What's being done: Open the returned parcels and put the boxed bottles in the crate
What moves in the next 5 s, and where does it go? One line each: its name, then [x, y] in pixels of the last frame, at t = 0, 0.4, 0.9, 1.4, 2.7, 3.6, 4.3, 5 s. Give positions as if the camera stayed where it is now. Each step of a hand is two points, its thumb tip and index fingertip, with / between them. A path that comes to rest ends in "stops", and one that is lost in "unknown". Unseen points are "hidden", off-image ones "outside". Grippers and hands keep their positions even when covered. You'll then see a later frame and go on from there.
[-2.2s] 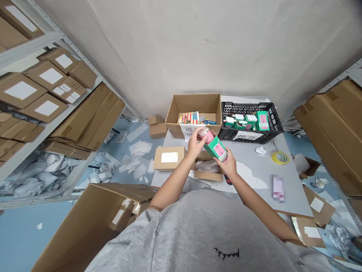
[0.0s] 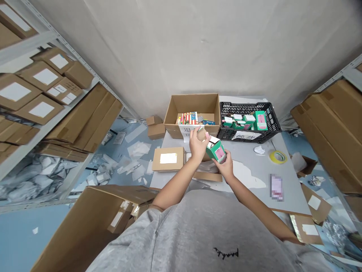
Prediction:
green and pink product box: [217, 150] [219, 149] [219, 148] [218, 147] [232, 124] [230, 113] [230, 112] [233, 113]
left hand: [210, 135]/[202, 127] [217, 143]/[219, 135] [213, 137]/[218, 130] [219, 146]/[220, 136] [236, 124]/[242, 114] [229, 112]/[230, 106] [227, 112]/[229, 110] [194, 168]/[194, 161]
right hand: [214, 159]/[222, 150] [215, 157]/[224, 149] [214, 157]/[224, 149] [215, 157]/[224, 150] [232, 129]/[239, 119] [232, 109]/[230, 107] [234, 114]/[231, 111] [220, 168]/[221, 164]

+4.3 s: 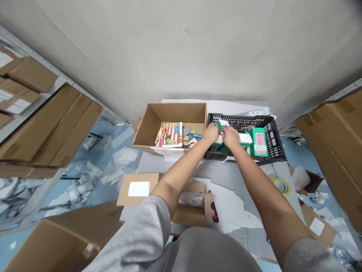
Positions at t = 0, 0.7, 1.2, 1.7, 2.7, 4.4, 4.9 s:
open cardboard parcel with packing paper: [190, 203] [189, 200] [195, 197] outside hidden hidden hidden
taped cardboard parcel with white label: [139, 189] [139, 189] [139, 189] [139, 189] [140, 187] [182, 188] [181, 188]
red and black utility knife: [214, 209] [214, 209] [214, 209] [214, 209] [214, 209] hidden [171, 191]
left hand: [216, 131]/[218, 128] [169, 206]/[172, 195] [172, 202]/[177, 192] [275, 217]/[282, 196] unknown
right hand: [224, 133]/[222, 127] [202, 210]/[205, 200] [211, 217]/[213, 209] outside [152, 201]/[156, 189] unknown

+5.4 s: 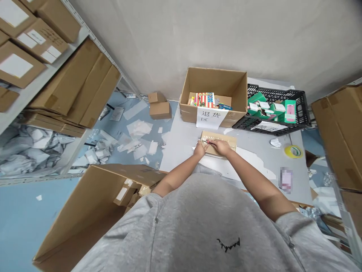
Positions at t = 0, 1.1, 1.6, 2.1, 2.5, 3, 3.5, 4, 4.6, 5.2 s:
taped cardboard parcel with white label: [218, 144] [219, 146] [220, 148] [224, 144] [226, 142] [225, 142] [225, 146] stops
red and black utility knife: [213, 144] [238, 150] [247, 154] [241, 148] [241, 158] [234, 157] [234, 154] [234, 155] [232, 157] [241, 148]
left hand: [209, 145]/[203, 142] [207, 145]/[202, 143] [208, 146]/[200, 137] [231, 148]/[233, 137] [232, 147]/[233, 137] [232, 146]/[233, 137] [233, 147]/[231, 137] [235, 146]/[231, 137] [234, 147]/[231, 138] [233, 155]/[234, 141]
right hand: [210, 144]/[207, 141] [242, 155]/[235, 148] [245, 155]/[244, 152] [232, 150]/[238, 148] [242, 153]/[240, 153] [236, 151]/[233, 153] [237, 149]/[233, 150] [237, 149]/[233, 150] [235, 152]/[230, 153] [235, 146]/[240, 148]

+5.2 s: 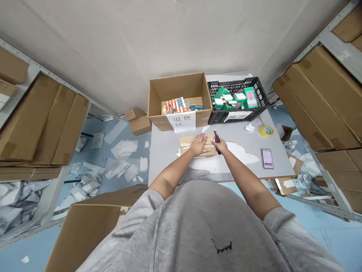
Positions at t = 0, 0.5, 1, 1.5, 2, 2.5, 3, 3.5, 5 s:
taped cardboard parcel with white label: [197, 146] [197, 145] [197, 145] [197, 146] [197, 146] [197, 146] [197, 145] [197, 150] [201, 155]
red and black utility knife: [217, 142] [222, 147] [220, 153] [221, 154] [225, 155] [215, 143] [207, 131] [208, 137] [203, 141]
left hand: [210, 151]/[209, 138] [216, 155]/[209, 145] [215, 153]/[209, 145] [213, 149]/[210, 148] [211, 150]/[210, 145] [185, 148]/[178, 146] [185, 146]/[181, 147] [190, 144]/[175, 145] [197, 141]/[193, 134]
right hand: [211, 142]/[216, 142] [219, 144]/[219, 140] [219, 152]/[218, 146] [219, 152]/[217, 147] [224, 151]/[223, 149] unknown

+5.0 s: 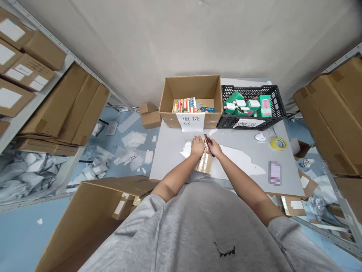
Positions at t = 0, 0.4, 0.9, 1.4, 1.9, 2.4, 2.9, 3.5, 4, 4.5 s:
taped cardboard parcel with white label: [205, 157] [203, 156] [194, 152] [192, 152] [192, 152] [192, 152] [193, 149] stops
red and black utility knife: [209, 144] [208, 143] [210, 147] [207, 148] [207, 147] [209, 147] [216, 146] [212, 139] [216, 153] [215, 153]
left hand: [202, 143]/[199, 136] [202, 143]/[200, 136] [200, 145]/[202, 138] [198, 145]/[201, 138] [199, 144]/[202, 139] [202, 147]/[198, 138] [200, 147]/[199, 137] [210, 156]/[206, 145] stops
right hand: [208, 143]/[207, 141] [207, 143]/[206, 142] [208, 146]/[207, 145] [205, 145]/[205, 146] [206, 146]/[206, 146] [207, 145]/[207, 145] [217, 140]/[215, 144] [207, 143]/[211, 141] [214, 152]/[215, 145] [214, 154]/[214, 146]

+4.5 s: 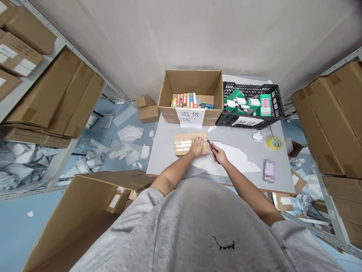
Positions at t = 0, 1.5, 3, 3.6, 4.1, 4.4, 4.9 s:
taped cardboard parcel with white label: [191, 144] [192, 143] [197, 144] [199, 145] [198, 149] stops
red and black utility knife: [213, 150] hidden hidden hidden hidden hidden [219, 156]
left hand: [210, 153]/[204, 143] [181, 143]/[173, 142] [185, 157]/[184, 153] [192, 148]/[188, 145] [188, 163]/[186, 153] [189, 153]/[187, 145] [192, 153]/[182, 151]

